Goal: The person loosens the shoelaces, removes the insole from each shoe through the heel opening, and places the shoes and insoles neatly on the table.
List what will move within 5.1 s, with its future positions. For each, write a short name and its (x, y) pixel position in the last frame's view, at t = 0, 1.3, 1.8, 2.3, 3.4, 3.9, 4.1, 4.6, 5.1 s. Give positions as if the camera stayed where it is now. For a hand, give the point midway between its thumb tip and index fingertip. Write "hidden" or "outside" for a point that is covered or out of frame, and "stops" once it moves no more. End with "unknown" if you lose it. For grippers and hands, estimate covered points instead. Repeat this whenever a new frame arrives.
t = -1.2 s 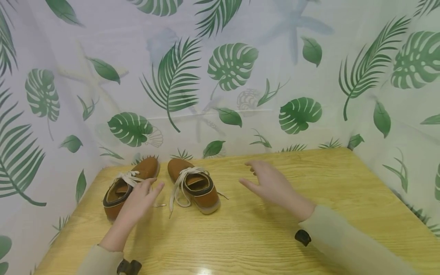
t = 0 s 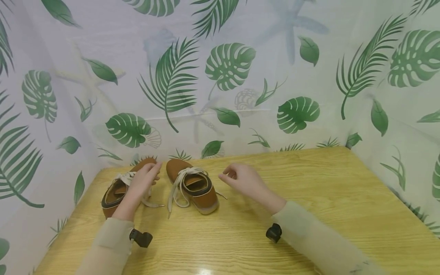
brown leather shoe: (193, 186) (194, 186) (193, 186) (195, 187) (210, 185) (217, 188) (219, 190) (225, 199) (232, 210)
cream shoelace: (181, 181) (181, 181) (181, 181) (184, 181) (205, 182) (213, 184) (216, 187) (224, 196) (234, 207)
left hand: (172, 162) (176, 158) (177, 160) (180, 164) (183, 171) (188, 177) (188, 179) (191, 192) (195, 204)
right hand: (227, 172) (215, 178) (216, 179) (220, 179) (239, 169) (247, 172) (249, 172) (255, 177) (263, 187)

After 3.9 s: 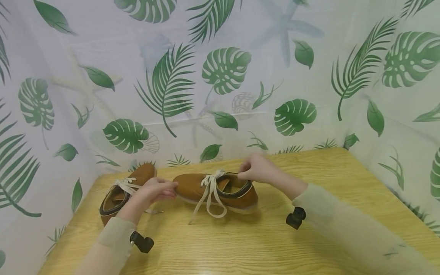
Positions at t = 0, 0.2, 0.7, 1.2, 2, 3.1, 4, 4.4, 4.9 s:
brown leather shoe: (216, 192) (218, 193) (224, 202) (231, 213) (236, 226) (236, 230) stops
cream shoelace: (212, 188) (215, 190) (223, 200) (233, 210) (239, 221) stops
left hand: (186, 181) (187, 183) (190, 196) (194, 208) (197, 222) (197, 225) (195, 225) (195, 221) (200, 217)
right hand: (246, 174) (248, 175) (254, 180) (261, 190) (263, 199) stops

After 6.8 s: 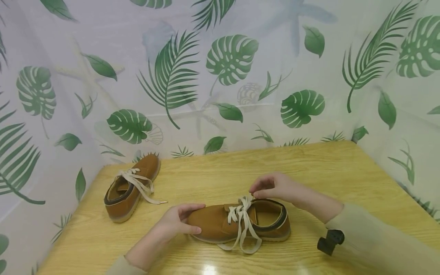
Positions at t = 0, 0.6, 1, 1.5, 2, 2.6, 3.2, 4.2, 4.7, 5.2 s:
right hand: (256, 189) (252, 193) (251, 194) (255, 196) (253, 199) (253, 192) (253, 187) (261, 187) (268, 190) (267, 189)

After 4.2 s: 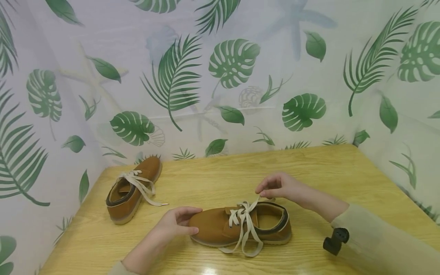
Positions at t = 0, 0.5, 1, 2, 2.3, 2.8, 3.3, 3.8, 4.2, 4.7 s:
cream shoelace: (247, 216) (249, 216) (249, 215) (253, 213) (253, 212) (254, 209) (256, 207) (259, 208) stops
right hand: (262, 190) (269, 192) (268, 191) (277, 187) (278, 184) (281, 181) (292, 177) (306, 173) (313, 172) (325, 172)

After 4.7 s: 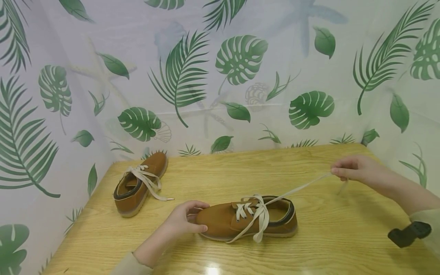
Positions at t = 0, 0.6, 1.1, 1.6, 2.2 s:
right hand: (332, 171) (340, 169) (351, 164) (358, 160) (368, 161)

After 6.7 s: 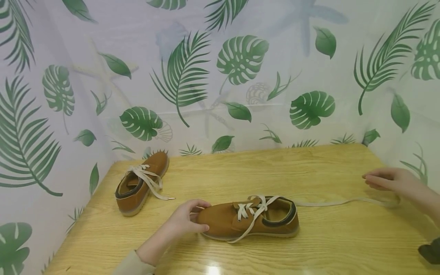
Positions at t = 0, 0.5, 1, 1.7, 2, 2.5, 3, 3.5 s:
right hand: (359, 172) (319, 166) (298, 165) (282, 175) (278, 182) (272, 191) (269, 197) (269, 197)

